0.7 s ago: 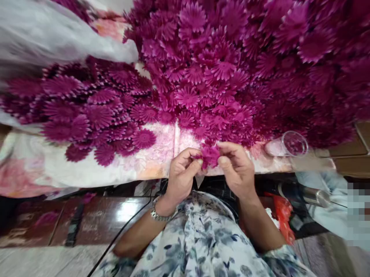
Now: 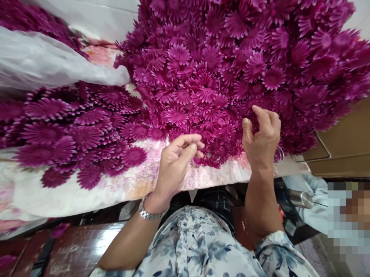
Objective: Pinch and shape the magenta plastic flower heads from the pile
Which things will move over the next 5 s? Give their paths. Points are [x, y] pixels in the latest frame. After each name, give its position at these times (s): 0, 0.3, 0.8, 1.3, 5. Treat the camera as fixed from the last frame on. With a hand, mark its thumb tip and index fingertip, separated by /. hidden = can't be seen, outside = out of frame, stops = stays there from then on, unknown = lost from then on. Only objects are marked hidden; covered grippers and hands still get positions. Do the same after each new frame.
left hand: [199, 143]/[202, 137] [165, 169]/[170, 166] [101, 188]/[106, 179] [135, 163]/[131, 147] [168, 142]/[190, 123]
right hand: [244, 119]/[250, 105] [233, 129]/[231, 123] [229, 122]/[232, 116] [183, 158]/[175, 154] [186, 141]/[179, 108]

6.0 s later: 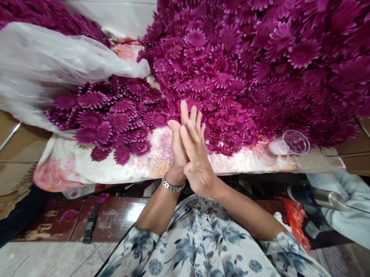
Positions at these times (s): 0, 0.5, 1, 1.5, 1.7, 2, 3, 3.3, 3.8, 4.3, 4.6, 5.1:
stack of magenta plastic flower heads: hidden [191, 148] hidden hidden hidden hidden hidden [197, 146] [202, 145] [206, 152] [200, 147] [205, 147]
left hand: [186, 127]/[200, 114] [193, 134]/[198, 124] [199, 141]/[202, 126] unknown
right hand: [190, 151]/[190, 112] [230, 127]/[208, 107] [221, 133]/[198, 103] [176, 172]/[182, 127] [189, 142]/[197, 106] [179, 161]/[186, 123] [196, 157]/[199, 123] [210, 138]/[201, 115] [207, 147]/[207, 144] [212, 149]/[211, 146] [264, 144]/[272, 133] [280, 147]/[283, 149]

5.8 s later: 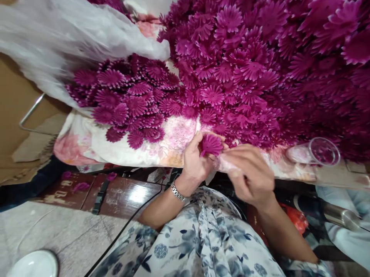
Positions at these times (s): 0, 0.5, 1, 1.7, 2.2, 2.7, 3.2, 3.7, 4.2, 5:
stack of magenta plastic flower heads: [211, 145] hidden hidden [208, 143] [213, 142] [220, 148] [220, 145] [214, 141] [218, 137] [215, 140]
left hand: [202, 133]/[215, 137] [180, 128]/[195, 113] unknown
right hand: [225, 167]/[217, 156] [186, 168]/[180, 127] [186, 143]/[182, 100] [214, 149]/[213, 144] [215, 165]/[214, 162] [225, 147]/[224, 148] [231, 144]/[226, 145] [276, 117]/[267, 123] [227, 137]/[230, 134] [219, 148]/[217, 143]

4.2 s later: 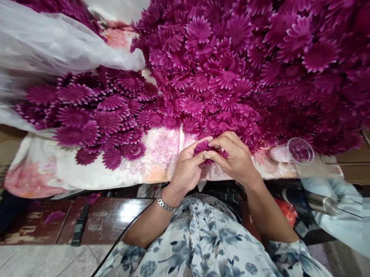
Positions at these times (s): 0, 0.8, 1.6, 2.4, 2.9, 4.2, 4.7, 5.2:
stack of magenta plastic flower heads: [203, 150] [201, 153] [194, 154] [192, 154] [198, 153] [202, 164] [196, 165] [195, 160]
magenta plastic flower head: hidden hidden hidden hidden hidden [212, 154] [222, 155] hidden
left hand: [211, 151]/[209, 139] [198, 151]/[202, 138] [194, 151]/[195, 144] [193, 152]/[195, 147] [195, 150]/[197, 136] [207, 160]/[208, 159] [204, 158]/[200, 160] [202, 154]/[196, 154]
right hand: [212, 149]/[214, 146] [205, 160]/[202, 156] [219, 140]/[213, 142] [231, 120]/[230, 122] [228, 134]/[225, 135] [206, 162]/[216, 165] [223, 155]/[225, 158] [240, 125]/[249, 110]

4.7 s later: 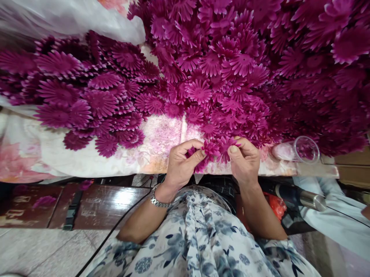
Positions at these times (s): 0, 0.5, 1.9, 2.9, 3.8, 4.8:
stack of magenta plastic flower heads: [200, 158] [199, 153] hidden [195, 149] [190, 146] [196, 148]
left hand: [210, 151]/[205, 153] [207, 146]/[200, 147] [222, 117]/[227, 104] [197, 150]/[200, 138] [189, 144]/[189, 132] [196, 148]/[199, 137]
right hand: [230, 149]/[231, 152] [252, 118]/[263, 102] [260, 118]/[268, 100] [195, 153]/[196, 150] [253, 109]/[256, 98] [200, 151]/[200, 151]

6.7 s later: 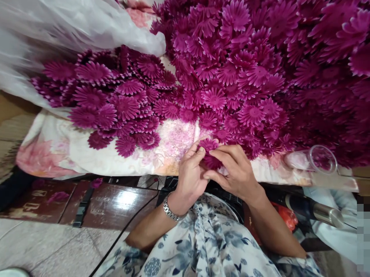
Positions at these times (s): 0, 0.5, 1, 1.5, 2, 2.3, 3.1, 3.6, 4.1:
stack of magenta plastic flower heads: [210, 153] [212, 154] [224, 161] [224, 163] [210, 153] [212, 152] [217, 161] [219, 167] [218, 166]
magenta plastic flower head: hidden hidden hidden hidden [239, 157] [243, 159] [236, 161] [234, 160] [234, 166]
left hand: [209, 147]/[206, 144] [209, 151]/[207, 137] [216, 158]/[220, 154] [219, 161]/[221, 161] [204, 153]/[204, 153] [206, 152]/[206, 152] [226, 161]/[227, 156] [232, 164]/[232, 171] [230, 168]/[228, 167]
right hand: [209, 170]/[212, 153] [229, 162]/[218, 156] [227, 160]/[240, 170] [231, 166]/[230, 167] [241, 157]/[240, 157] [247, 155]/[244, 160] [239, 161]/[237, 161] [237, 163]/[237, 165] [232, 165]/[233, 172]

